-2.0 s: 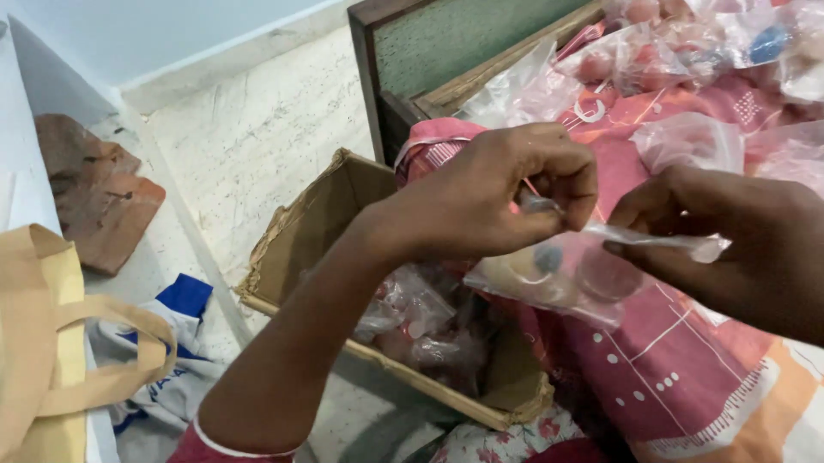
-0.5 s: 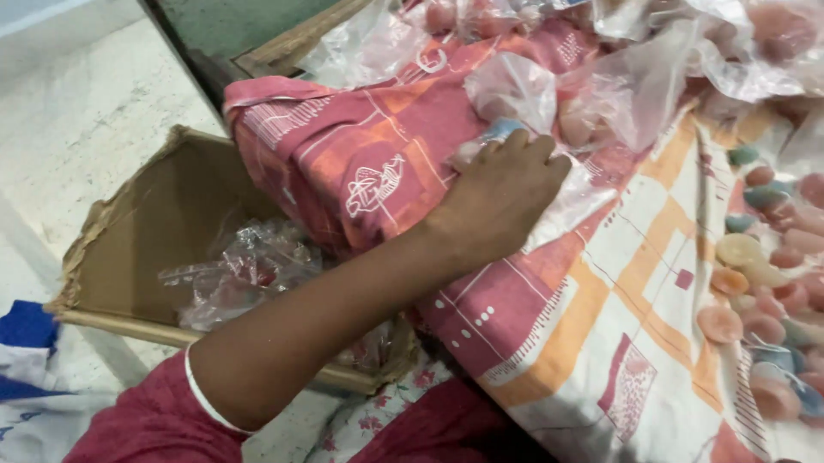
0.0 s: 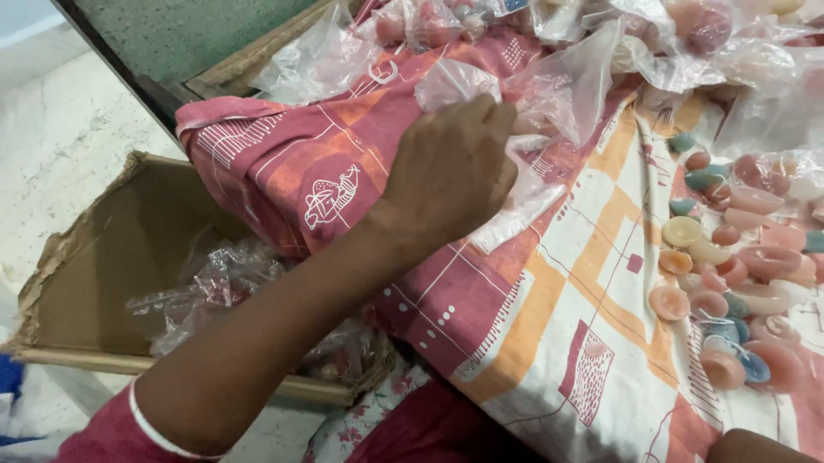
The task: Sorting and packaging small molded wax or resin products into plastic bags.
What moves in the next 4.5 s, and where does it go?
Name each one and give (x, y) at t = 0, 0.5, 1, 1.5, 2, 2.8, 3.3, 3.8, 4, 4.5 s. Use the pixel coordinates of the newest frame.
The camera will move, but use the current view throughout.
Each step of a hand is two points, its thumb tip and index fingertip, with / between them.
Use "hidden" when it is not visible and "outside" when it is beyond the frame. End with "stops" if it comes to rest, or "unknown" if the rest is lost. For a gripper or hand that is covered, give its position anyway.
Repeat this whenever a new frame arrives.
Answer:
clear bag of pink and blue pieces: (452, 158) (452, 180) (436, 189) (429, 181) (224, 273) hidden hidden hidden hidden hidden
clear bag of pink and grey pieces: (456, 85) (456, 85) (456, 85) (456, 85) (456, 85) (534, 96) (569, 101) (596, 129) stops
left hand: (499, 154)/(496, 132) (475, 137)/(466, 115) (421, 144)/(428, 124) (416, 155)/(413, 130) (204, 236)/(232, 206) (381, 163)/(383, 135) (585, 39)/(585, 26) (575, 75)/(578, 64) (567, 80)/(572, 69) (574, 74)/(565, 76)

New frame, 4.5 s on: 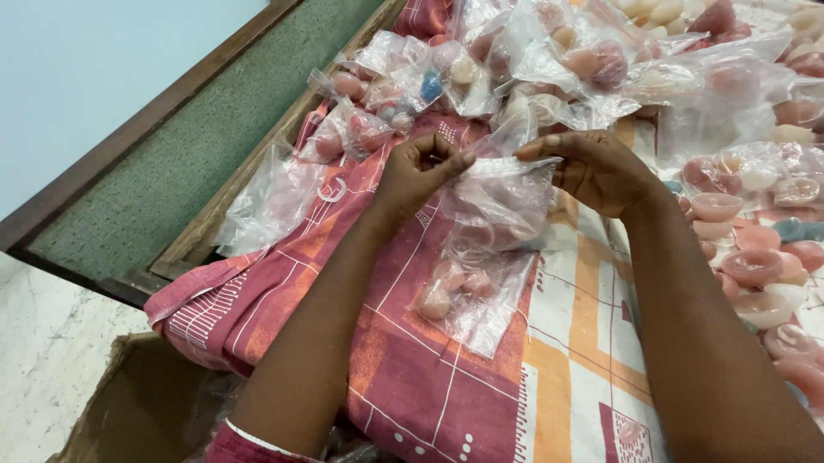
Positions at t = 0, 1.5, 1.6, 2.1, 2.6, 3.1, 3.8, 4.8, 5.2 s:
clear bag of pink and grey pieces: (500, 206) outside outside hidden hidden hidden hidden hidden hidden
clear bag of small pink pieces: (470, 296) (470, 296) (470, 296) (470, 296) (501, 222) (497, 214) (489, 209) outside hidden
left hand: (464, 159)/(458, 160) (254, 459)/(261, 432) (253, 449)/(259, 422) (493, 359)/(476, 282) (482, 195)/(484, 192) (476, 194)/(470, 177) (453, 185)/(457, 180) outside (328, 355)/(331, 320)
right hand: (546, 149)/(531, 151) outside/(294, 456) outside/(294, 450) (476, 266)/(481, 253) (546, 198)/(533, 177) (541, 182)/(532, 174) (525, 180)/(518, 176) outside (334, 363)/(336, 339)

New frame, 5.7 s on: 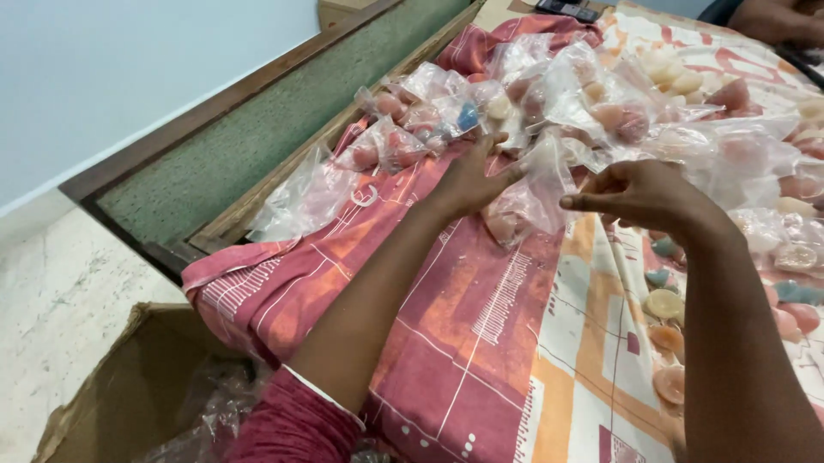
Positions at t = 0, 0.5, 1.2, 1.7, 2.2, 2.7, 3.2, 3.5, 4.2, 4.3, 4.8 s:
clear bag of red and peach pieces: (528, 199) (520, 219) (518, 218) (525, 215) (524, 223) (522, 223) (521, 223) (491, 198) (213, 412) (215, 419) hidden
left hand: (522, 179)/(505, 142) (515, 200)/(509, 204) (495, 172)/(499, 161) (512, 175)/(506, 161) (506, 191)/(510, 182) (517, 203)/(512, 182) (508, 194)/(508, 187) (481, 179)/(475, 172) (166, 397)/(180, 370) (186, 375)/(195, 350) (453, 250)/(450, 248)
right hand: (568, 204)/(592, 201) (589, 175)/(584, 175) (577, 182)/(569, 173) (580, 181)/(572, 165) (577, 192)/(568, 186) (554, 203)/(548, 184) (545, 207)/(544, 196) (531, 192)/(535, 182) (240, 403)/(226, 384) (235, 401)/(218, 381) (538, 229)/(543, 223)

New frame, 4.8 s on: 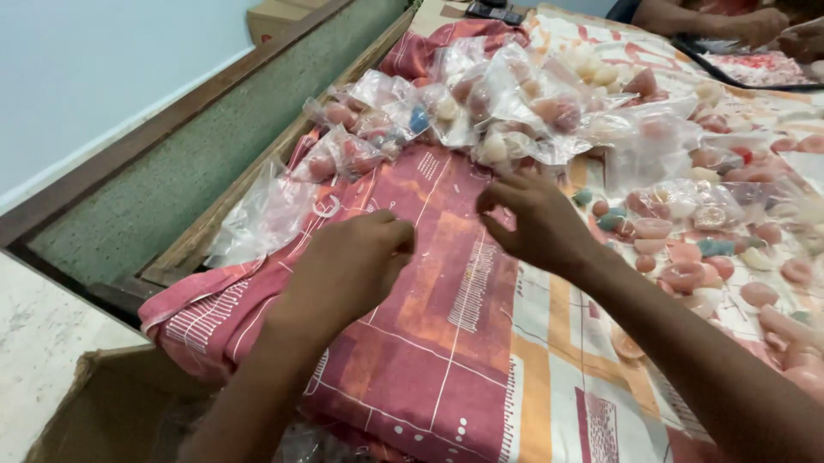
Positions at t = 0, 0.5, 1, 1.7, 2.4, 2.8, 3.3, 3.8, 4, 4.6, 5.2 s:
clear bag of cream and pink pieces: (505, 148) (505, 148) (505, 148) (510, 224) (524, 231) (534, 231) (540, 223) (535, 217) (537, 211) (542, 220) (520, 208)
left hand: (407, 252)/(404, 249) (484, 200)/(494, 192) (511, 193)/(506, 133) (509, 173)/(509, 175) (532, 178)/(533, 166) (541, 177)/(548, 168) (545, 176)/(554, 162) (538, 171)/(541, 147) (543, 184)/(521, 130) (535, 261)/(538, 204) (491, 239)/(499, 196)
right hand: (481, 222)/(485, 216) (546, 188)/(541, 158) (540, 179)/(532, 156) (570, 192)/(560, 185) (574, 175)/(556, 185) (564, 188)/(557, 193) (586, 164)/(578, 169) (569, 189)/(551, 193) (571, 180)/(551, 178) (579, 179)/(575, 191) (582, 215)/(578, 217)

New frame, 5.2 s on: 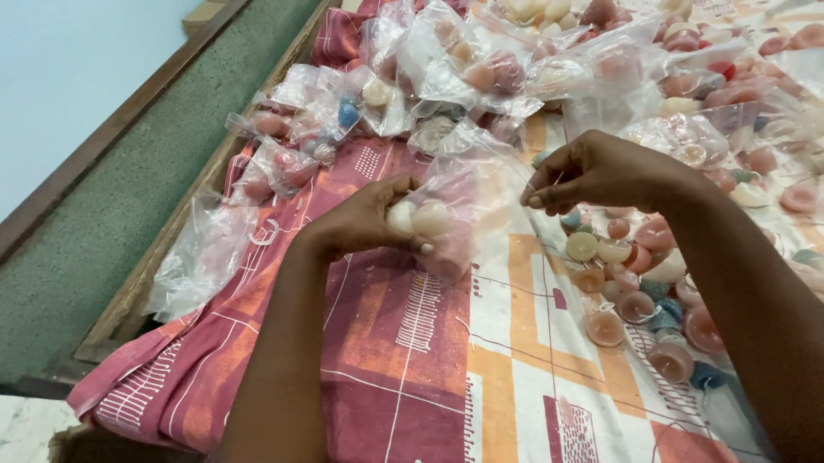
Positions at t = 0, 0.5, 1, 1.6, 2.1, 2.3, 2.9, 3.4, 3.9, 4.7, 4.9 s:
clear bag of cream and pink pieces: (466, 199) (466, 178) (467, 194) (440, 207) (455, 180) (444, 191) (436, 193) (384, 209) (386, 269) (425, 212) (434, 215)
large pink molded piece: hidden hidden hidden hidden hidden hidden (455, 263) (460, 286) (460, 286) (540, 179) (491, 200)
left hand: (427, 251)/(435, 194) (422, 187)/(411, 147) (436, 151)/(428, 127) (394, 194)/(377, 201) (431, 152)/(425, 140) (437, 149)/(431, 132) (397, 122)/(400, 104) (330, 154)/(325, 152) (437, 269)/(414, 182) (434, 194)/(419, 182) (445, 187)/(428, 181)
right hand: (531, 201)/(530, 201) (534, 228)/(523, 230) (526, 231)/(520, 238) (511, 207)/(509, 217) (511, 200)/(499, 201) (520, 196)/(507, 195) (500, 231)/(482, 191) (459, 287)/(442, 253) (476, 306)/(455, 263) (527, 211)/(530, 167) (496, 231)/(499, 179)

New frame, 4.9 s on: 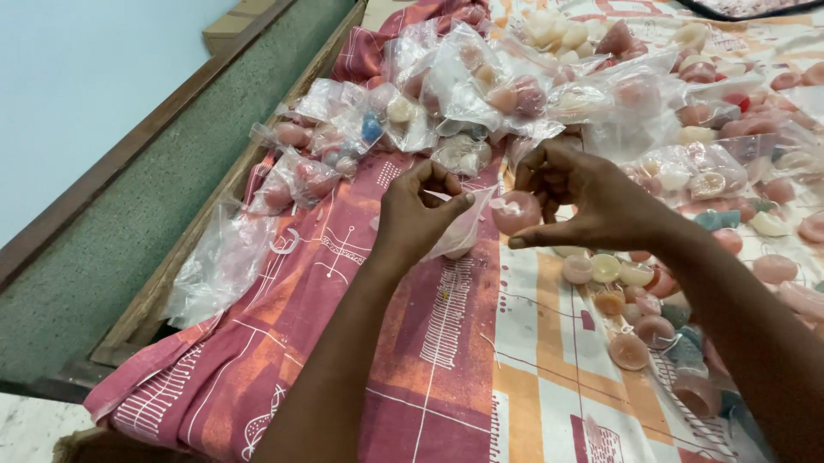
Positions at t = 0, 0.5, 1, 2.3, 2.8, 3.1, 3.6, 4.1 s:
clear bag of cream and pink pieces: (457, 225) (461, 226) (444, 198) (464, 217) (463, 218) (429, 203) (471, 223) (484, 237)
large pink molded piece: (515, 212) (482, 222) hidden hidden hidden hidden hidden hidden
pale pink molded piece: (577, 269) (577, 269) (577, 269) (577, 269) (577, 269) (579, 283) (570, 231) (526, 191)
left hand: (469, 199)/(453, 191) (470, 186)/(457, 180) (441, 165)/(425, 161) (463, 178)/(449, 172) (464, 181)/(450, 175) (415, 156)/(402, 152) (471, 184)/(457, 177) (487, 192)/(474, 185)
right hand: (520, 243)/(524, 193) (491, 208)/(507, 186) (491, 246)/(477, 216) (599, 263)/(596, 245) (580, 302)/(546, 262) (595, 302)/(556, 278) (585, 254)/(545, 223) (530, 213)/(523, 167)

